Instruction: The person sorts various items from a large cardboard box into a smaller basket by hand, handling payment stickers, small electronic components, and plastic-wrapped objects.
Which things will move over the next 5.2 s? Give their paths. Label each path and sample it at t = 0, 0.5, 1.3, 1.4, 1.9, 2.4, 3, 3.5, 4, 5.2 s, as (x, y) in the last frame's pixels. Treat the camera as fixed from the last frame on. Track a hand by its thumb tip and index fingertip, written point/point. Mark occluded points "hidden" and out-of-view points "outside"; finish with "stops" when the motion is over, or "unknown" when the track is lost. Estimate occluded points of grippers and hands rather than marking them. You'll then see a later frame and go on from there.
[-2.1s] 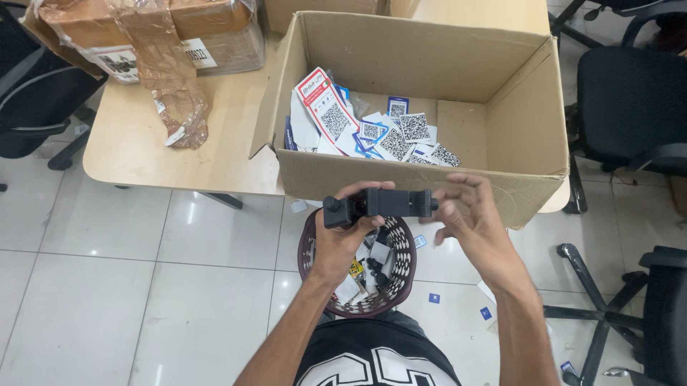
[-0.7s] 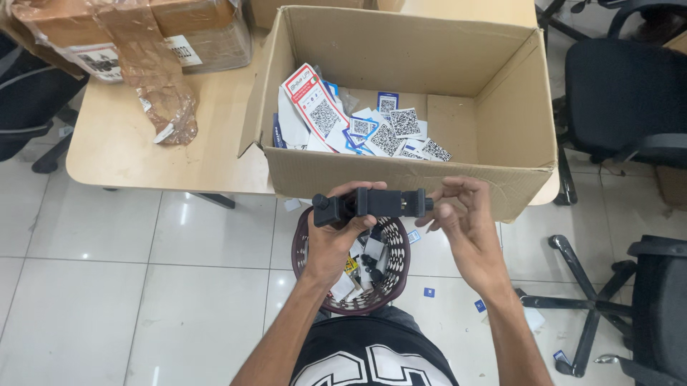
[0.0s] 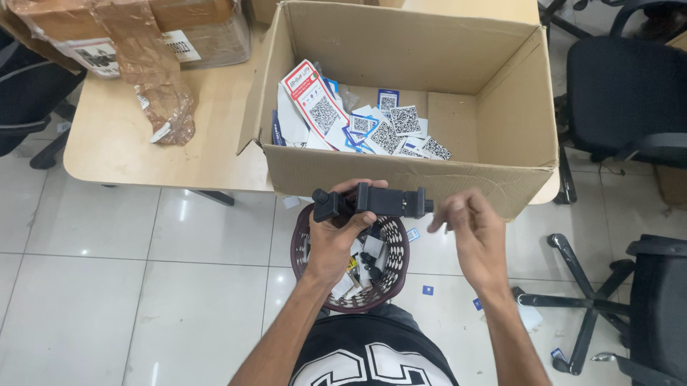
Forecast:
black phone clamp: (391, 202) (400, 204) (406, 204) (404, 203) (404, 204) (403, 203) (406, 209) (445, 106) (443, 141) (443, 141)
black phone clamp: (327, 206) (333, 206) (338, 208) (337, 207) (339, 206) (337, 207) (346, 214) (357, 208) (374, 200) (405, 221)
left hand: (377, 218)/(368, 183) (384, 219)/(376, 184) (388, 220)/(379, 187) (388, 219)/(378, 185) (388, 219)/(379, 186) (388, 220)/(379, 186) (394, 226)/(384, 192) (360, 202)/(369, 186) (373, 203)/(372, 176) (403, 228)/(398, 193)
right hand: (456, 212)/(447, 219) (449, 203)/(439, 219) (457, 201)/(440, 219) (450, 208)/(446, 206) (445, 208)/(437, 221) (451, 196)/(432, 222) (440, 201)/(424, 226) (514, 138)/(490, 153) (379, 236)/(396, 203) (446, 221)/(435, 219)

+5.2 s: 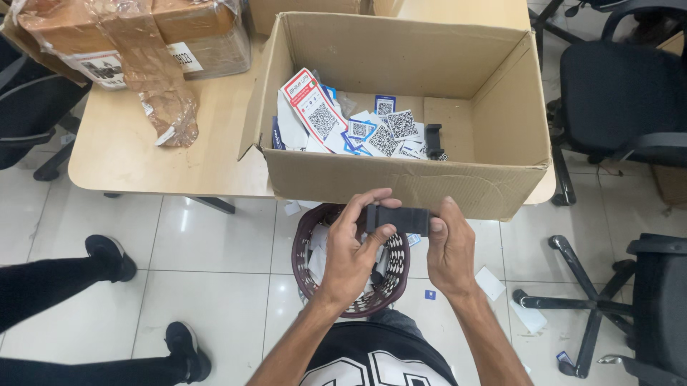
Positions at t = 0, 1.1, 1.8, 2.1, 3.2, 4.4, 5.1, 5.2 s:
black phone clamp: (398, 220) (382, 211) (385, 210) (387, 208) (395, 208) (411, 217) (446, 85) (441, 98)
left hand: (396, 227)/(390, 192) (382, 228)/(372, 191) (385, 228)/(376, 190) (386, 228)/(377, 191) (393, 228)/(385, 193) (398, 244)/(410, 219) (345, 88)/(342, 74) (332, 104)/(332, 95)
right hand: (437, 218)/(428, 218) (420, 228)/(429, 215) (424, 221)/(426, 209) (442, 214)/(438, 230) (444, 201)/(434, 236) (442, 202)/(418, 227) (473, 84)/(488, 82) (457, 97)/(465, 95)

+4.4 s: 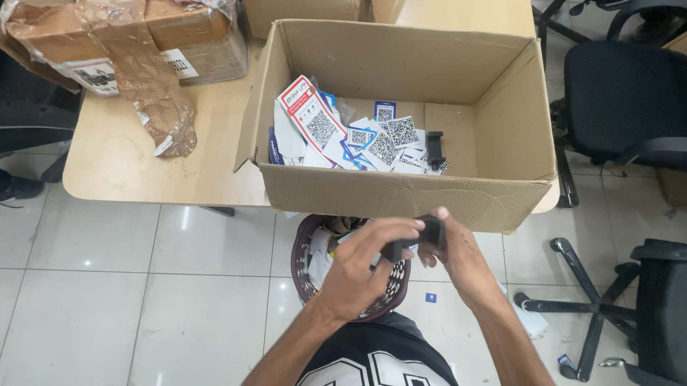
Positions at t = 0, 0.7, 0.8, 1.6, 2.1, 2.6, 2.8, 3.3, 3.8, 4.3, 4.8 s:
black phone clamp: (435, 149) (435, 149) (435, 149) (444, 151) hidden hidden hidden (414, 93) stops
black phone clamp: (414, 237) (449, 95) (444, 107) (440, 101) stops
bunch of small QR stickers: hidden hidden hidden (410, 169) (411, 168) (401, 167) (407, 121) (406, 125) (404, 121) (428, 103) (438, 98)
left hand: (400, 254)/(412, 230) (346, 93)/(342, 79) (332, 108)/(332, 99) (329, 144)/(329, 139) (330, 145)/(330, 142) (327, 145)/(327, 142) (327, 146)/(328, 140) (332, 144)/(329, 139) stops
right hand: (444, 210)/(420, 235) (475, 89)/(490, 87) (458, 102)/(466, 99) (449, 162)/(452, 144) (423, 177)/(423, 149) (413, 170)/(411, 150) (414, 126)/(418, 109) (428, 120)/(423, 116) (404, 151)/(400, 114) (442, 101)/(446, 82) (458, 98)/(456, 79)

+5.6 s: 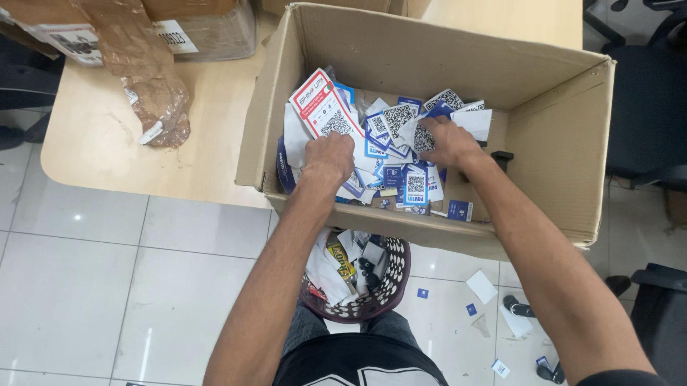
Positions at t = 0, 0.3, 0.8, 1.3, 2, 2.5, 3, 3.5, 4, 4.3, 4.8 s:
large blue Paytm QR sticker: hidden hidden hidden hidden hidden hidden hidden hidden (395, 136) (427, 117) (428, 119)
bunch of small QR stickers: (469, 121) (469, 121) (453, 123) (451, 116) (451, 116) (451, 116) (451, 116) (451, 116) (451, 116) hidden hidden
left hand: (349, 161)/(341, 153) (346, 159)/(342, 152) (348, 160)/(341, 151) (342, 163)/(340, 157) (340, 170)/(335, 165) (348, 175)/(336, 169) (339, 179)/(336, 172) (338, 182)/(335, 172) (343, 173)/(342, 165) (347, 161)/(345, 149) (352, 162)/(352, 136)
right hand: (424, 160)/(424, 120) (449, 133)/(450, 109) (449, 142)/(448, 138) (445, 172)/(448, 169) (441, 177)/(446, 168) (437, 159)/(445, 150) (422, 166)/(434, 155) (393, 179)/(395, 182) (438, 138)/(444, 146) (489, 109)/(493, 121) (491, 114)/(486, 100)

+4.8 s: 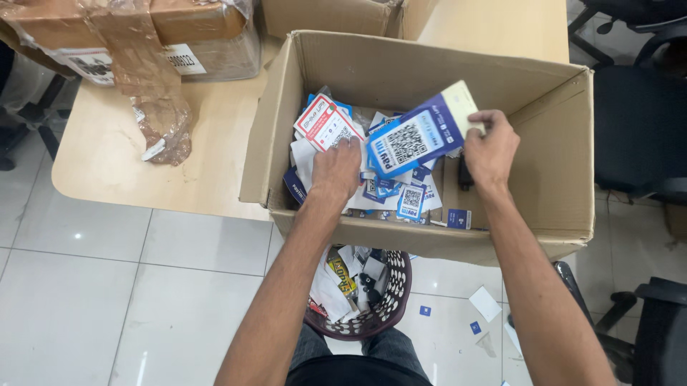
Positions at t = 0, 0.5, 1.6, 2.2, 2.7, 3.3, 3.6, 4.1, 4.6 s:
plastic bag of black parts: hidden hidden (364, 117) (364, 129) (359, 124) (392, 103) (395, 115) (412, 107) (421, 122)
stack of red and white BHIM UPI stickers: (328, 127) (328, 127) (334, 138) (326, 139) (326, 142) (319, 142) (310, 145) stops
left hand: (350, 174)/(349, 150) (341, 178)/(340, 167) (345, 181)/(342, 179) (349, 185)/(345, 179) (348, 184)/(344, 179) (350, 173)/(345, 165) (378, 158)/(355, 128) (369, 141)/(375, 130) (374, 145)/(376, 122)
right hand: (479, 129)/(474, 116) (392, 171)/(397, 143) (377, 139)/(370, 141) (369, 144)/(363, 135) (358, 134)/(357, 123) (421, 94)/(422, 89) (435, 115)/(434, 107) (404, 136)/(423, 99) (405, 142)/(419, 115)

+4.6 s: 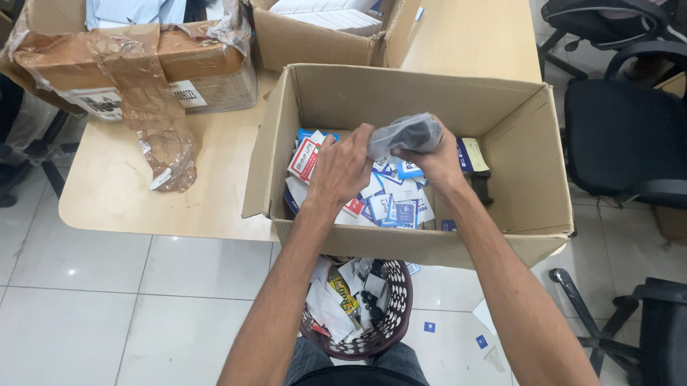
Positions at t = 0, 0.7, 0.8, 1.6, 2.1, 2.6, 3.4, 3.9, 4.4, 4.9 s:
plastic bag of black parts: (406, 135) (444, 153) (458, 160) (476, 170) stops
stack of red and white BHIM UPI stickers: (307, 161) (307, 161) (307, 161) (305, 155) (324, 148) (347, 131) (372, 159) (408, 163) (391, 163) (391, 163)
white-backed rounded sticker cards: hidden hidden hidden hidden hidden hidden hidden (374, 161) (370, 147) (382, 126)
left hand: (365, 159)/(366, 138) (371, 166)/(365, 159) (362, 174)/(353, 163) (340, 207)/(335, 201) (344, 207)/(338, 203) (342, 206)/(334, 201) (341, 203)/(334, 202) (340, 203)/(332, 202) (338, 205)/(334, 203) (341, 167)/(334, 149)
right hand: (393, 154)/(405, 129) (444, 162)/(461, 141) (466, 172)/(479, 152) (320, 185)/(321, 122) (341, 159)/(347, 142) (395, 179)/(386, 149) (382, 207)/(363, 184) (395, 187)/(400, 160) (364, 174)/(365, 162) (415, 129)/(417, 121)

